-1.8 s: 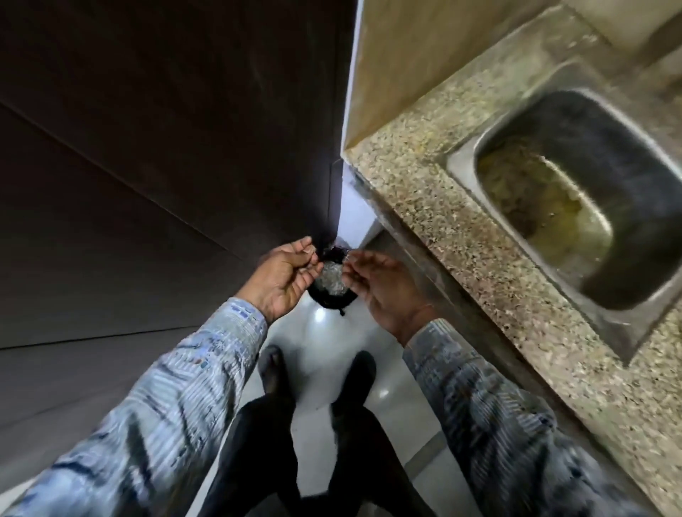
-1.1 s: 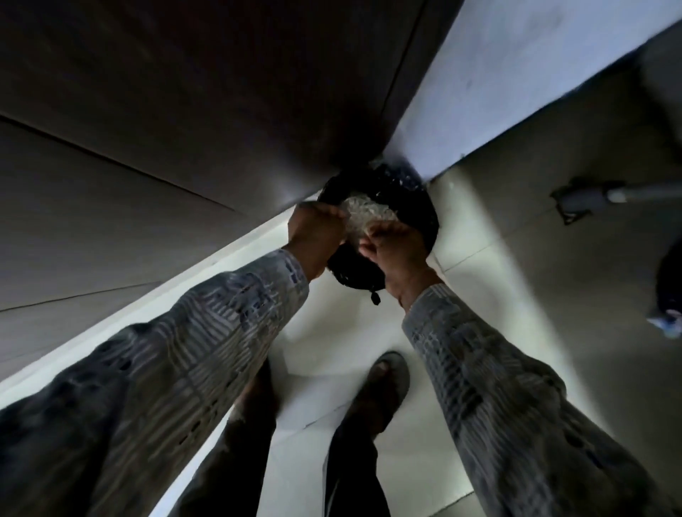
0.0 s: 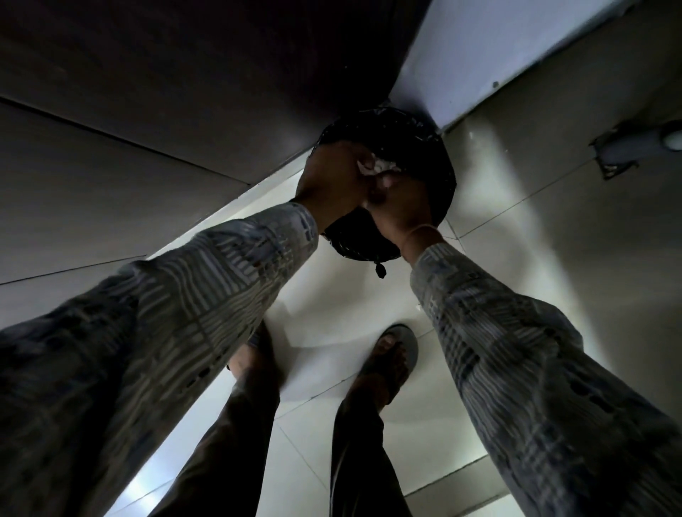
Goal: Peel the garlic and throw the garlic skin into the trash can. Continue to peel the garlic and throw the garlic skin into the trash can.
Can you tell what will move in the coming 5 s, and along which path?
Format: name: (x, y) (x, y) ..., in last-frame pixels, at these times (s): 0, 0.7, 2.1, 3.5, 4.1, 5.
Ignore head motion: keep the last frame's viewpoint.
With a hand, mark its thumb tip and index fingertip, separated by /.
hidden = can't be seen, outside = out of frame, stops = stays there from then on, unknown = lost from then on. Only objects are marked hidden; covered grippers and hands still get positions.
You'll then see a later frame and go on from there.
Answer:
left hand: (386, 179)/(372, 173) (343, 181)/(370, 116) unknown
right hand: (366, 196)/(369, 192) (372, 219)/(392, 144) unknown

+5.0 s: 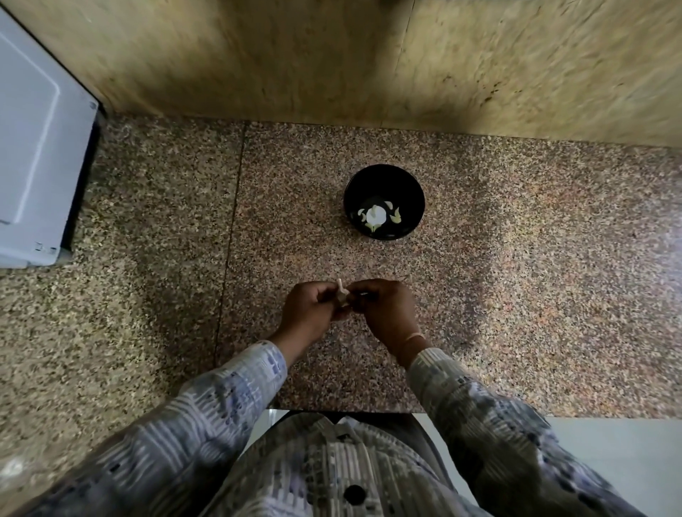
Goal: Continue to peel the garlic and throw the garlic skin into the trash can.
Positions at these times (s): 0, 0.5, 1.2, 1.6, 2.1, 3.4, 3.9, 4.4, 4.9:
partial garlic bulb: (341, 294) (338, 292) (322, 295) (313, 296) stops
garlic clove: hidden hidden (361, 298) (364, 308) (366, 306) (367, 308) (364, 315) stops
left hand: (347, 295)/(350, 289) (339, 294)/(337, 285) (346, 304)/(355, 283) (360, 308)/(360, 310) (355, 318)/(355, 317) (358, 311)/(362, 309) (356, 323)/(359, 316) (351, 324)/(355, 321) (357, 318)/(359, 315)
right hand: (351, 300)/(349, 291) (345, 300)/(348, 295) (373, 304)/(362, 303) (374, 309)/(370, 312) (375, 308)/(374, 306) (370, 311)/(371, 311) (371, 325)/(373, 315) (366, 324)/(366, 315) (368, 318)/(369, 307)

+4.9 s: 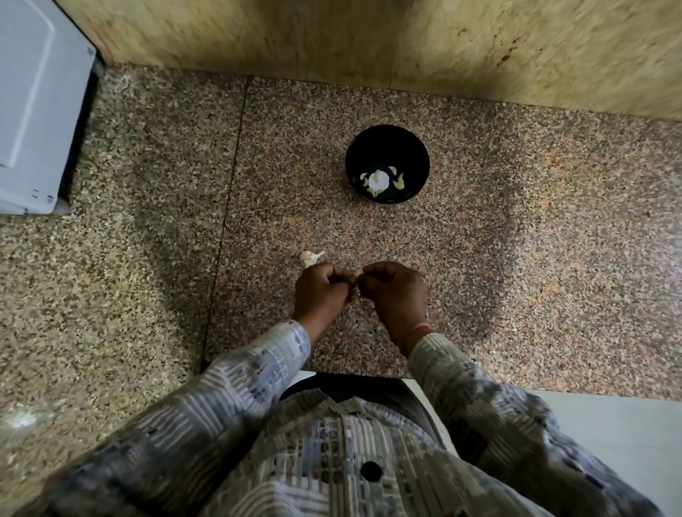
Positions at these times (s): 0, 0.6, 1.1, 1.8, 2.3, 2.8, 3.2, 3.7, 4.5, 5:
garlic clove: (358, 277) (357, 281) (368, 279) (366, 281) (372, 275) (370, 279) (368, 280) (357, 269) (360, 277) (361, 269)
left hand: (352, 281)/(354, 279) (350, 285)/(356, 278) (364, 280)/(364, 277) (353, 290)/(364, 285) (356, 280)/(363, 272) (364, 280)/(368, 276) (365, 280)/(369, 275) (349, 272)/(351, 268) (350, 278)/(352, 278) (350, 275)/(358, 272)
right hand: (363, 282)/(365, 272) (364, 281)/(360, 273) (375, 282)/(370, 276) (374, 282)/(368, 275) (380, 282)/(377, 273) (376, 282)/(372, 281) (379, 283)/(369, 281) (378, 271)/(372, 266) (364, 281)/(363, 274) (365, 273)/(364, 266)

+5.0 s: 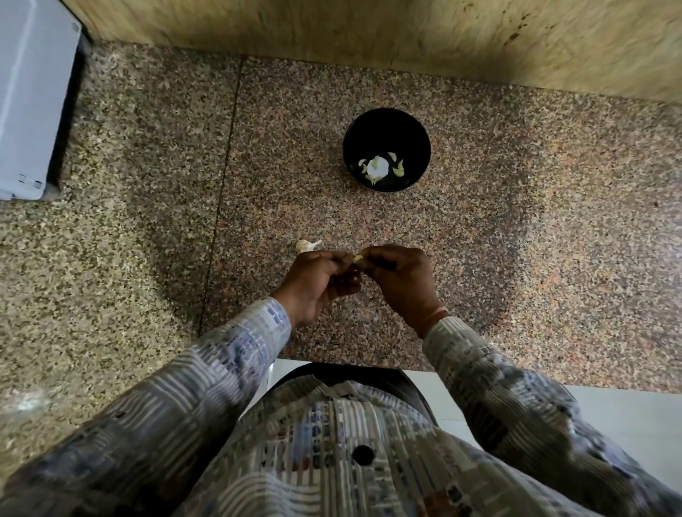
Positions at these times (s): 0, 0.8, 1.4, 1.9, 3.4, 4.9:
garlic clove: (358, 259) (367, 268) (373, 259) (375, 255) (372, 268) (364, 253)
left hand: (347, 265)/(355, 262) (374, 269)/(375, 256) (370, 266)/(375, 259) (373, 266)/(370, 253) (360, 288)/(364, 277) (347, 286)/(353, 281)
right hand: (361, 263)/(361, 256) (382, 273)/(376, 270) (386, 261)/(381, 257) (387, 260)/(384, 256) (384, 276)/(378, 270) (370, 248)/(367, 256)

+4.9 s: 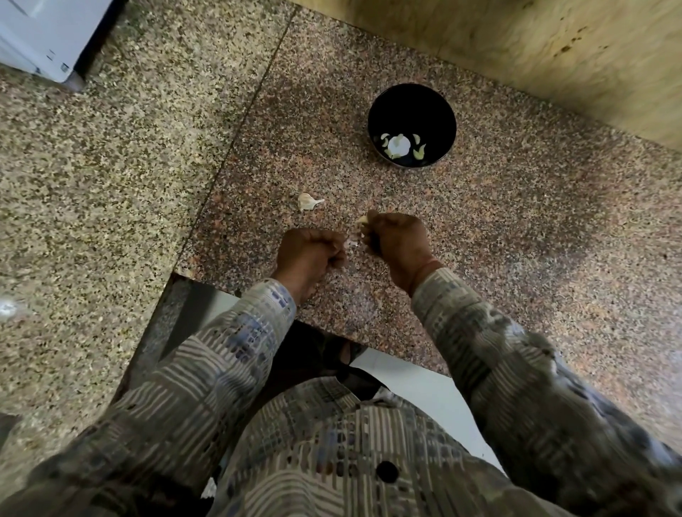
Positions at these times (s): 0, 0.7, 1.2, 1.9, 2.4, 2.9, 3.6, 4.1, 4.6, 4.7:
garlic clove: (363, 221) (369, 191) stops
bits of garlic skin: (353, 244) (353, 244) (353, 244) (323, 243) (318, 272) (337, 278) (333, 276) (330, 308) (327, 335) (327, 341)
left hand: (337, 248)/(344, 244) (317, 265)/(325, 228) (326, 278)/(321, 234) (316, 258)/(316, 227) (308, 259)/(303, 225) (308, 258)/(303, 223) (315, 331)/(344, 346) (327, 323)/(351, 331) (340, 340)/(351, 341) (336, 332)/(358, 344)
right hand: (370, 215)/(365, 222) (365, 257)/(384, 230) (347, 254)/(358, 217) (351, 251)/(353, 219) (331, 262)/(330, 228) (363, 267)/(384, 237) (340, 238)/(329, 227) (320, 333)/(303, 318) (325, 341)/(308, 358) (354, 294)/(326, 319)

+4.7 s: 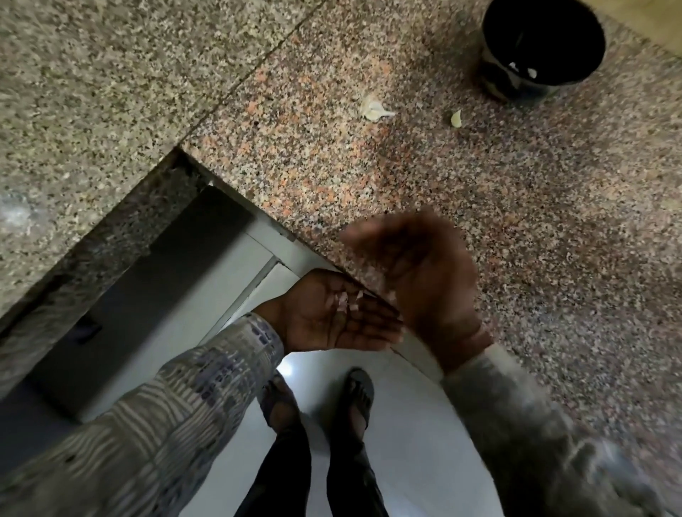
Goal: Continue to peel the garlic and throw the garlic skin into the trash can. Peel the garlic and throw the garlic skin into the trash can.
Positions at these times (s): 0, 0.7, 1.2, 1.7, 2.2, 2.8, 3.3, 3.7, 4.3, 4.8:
bits of garlic skin: (346, 301) (349, 307) (216, 367) (86, 491) hidden hidden hidden hidden hidden hidden
left hand: (365, 287)/(389, 315) (363, 294)/(384, 306) (217, 353)/(249, 351) (71, 492)/(84, 474) outside/(99, 494) outside/(62, 515) outside outside (39, 387)/outside (376, 111)/outside
right hand: (420, 211)/(369, 235) (378, 285)/(341, 287) (232, 281)/(206, 296) (82, 430)/(67, 448) outside (85, 497)/(92, 483) outside/(39, 507) outside (139, 401)/(121, 166) (393, 173)/(462, 74)

